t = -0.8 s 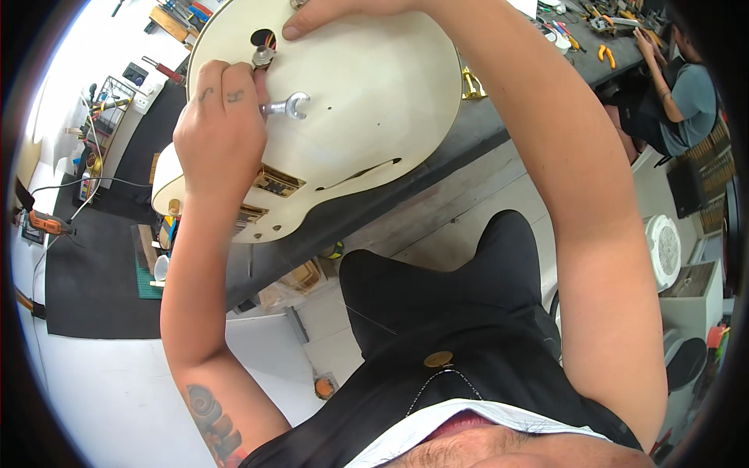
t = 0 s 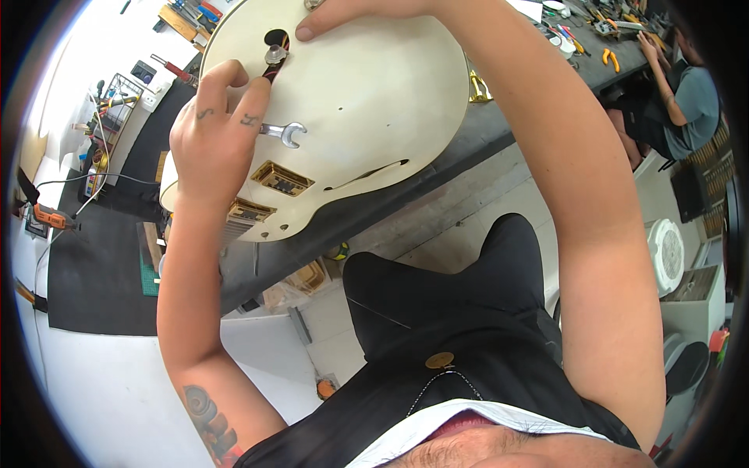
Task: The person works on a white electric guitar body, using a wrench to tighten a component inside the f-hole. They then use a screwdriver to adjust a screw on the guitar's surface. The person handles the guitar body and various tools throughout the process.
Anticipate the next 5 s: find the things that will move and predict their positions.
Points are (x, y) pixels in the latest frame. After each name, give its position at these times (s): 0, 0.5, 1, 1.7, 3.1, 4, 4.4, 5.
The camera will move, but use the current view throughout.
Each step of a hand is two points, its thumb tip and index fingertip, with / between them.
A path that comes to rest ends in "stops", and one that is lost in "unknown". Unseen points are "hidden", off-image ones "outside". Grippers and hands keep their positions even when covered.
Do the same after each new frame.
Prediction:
white hollow-body electric guitar: (342, 111) (339, 113) (336, 114) (332, 113) (331, 102) (331, 102) (331, 102) (328, 159)
silver open-end wrench: (274, 131) (246, 150) (296, 122) (184, 241) (230, 265) hidden hidden hidden
left hand: (246, 106)/(260, 83) (247, 109)/(248, 95) (261, 118)/(279, 65) (196, 245)/(194, 226) (232, 282)/(224, 271) (247, 330)/(227, 321) (113, 295)/(118, 299) (195, 138)/(180, 159)
right hand: (312, 31)/outside (311, 32)/outside (309, 32)/outside (303, 44)/outside (499, 114)/(513, 80) (557, 160)/(557, 160) (577, 165)/(575, 164) (619, 28)/(620, 30)

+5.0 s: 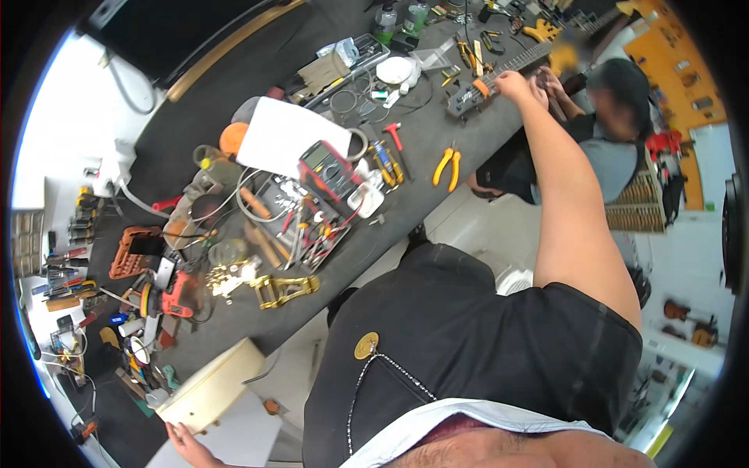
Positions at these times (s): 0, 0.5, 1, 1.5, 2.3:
white hollow-body electric guitar: (214, 386) (211, 403) (218, 395) (209, 393) (206, 384)
black and yellow needle-nose pliers: (466, 54) (466, 54) (489, 28) (420, 147) (341, 419)
left hand: (176, 428)/(167, 423) (176, 440)/(167, 439) (182, 439)/(175, 439) (181, 418)/(167, 423) (173, 403)/(157, 385)
right hand: (490, 83)/(492, 83) (482, 67)/(483, 67) (497, 32)/(497, 29) (427, 112)/(412, 117) (333, 427)/(326, 418)

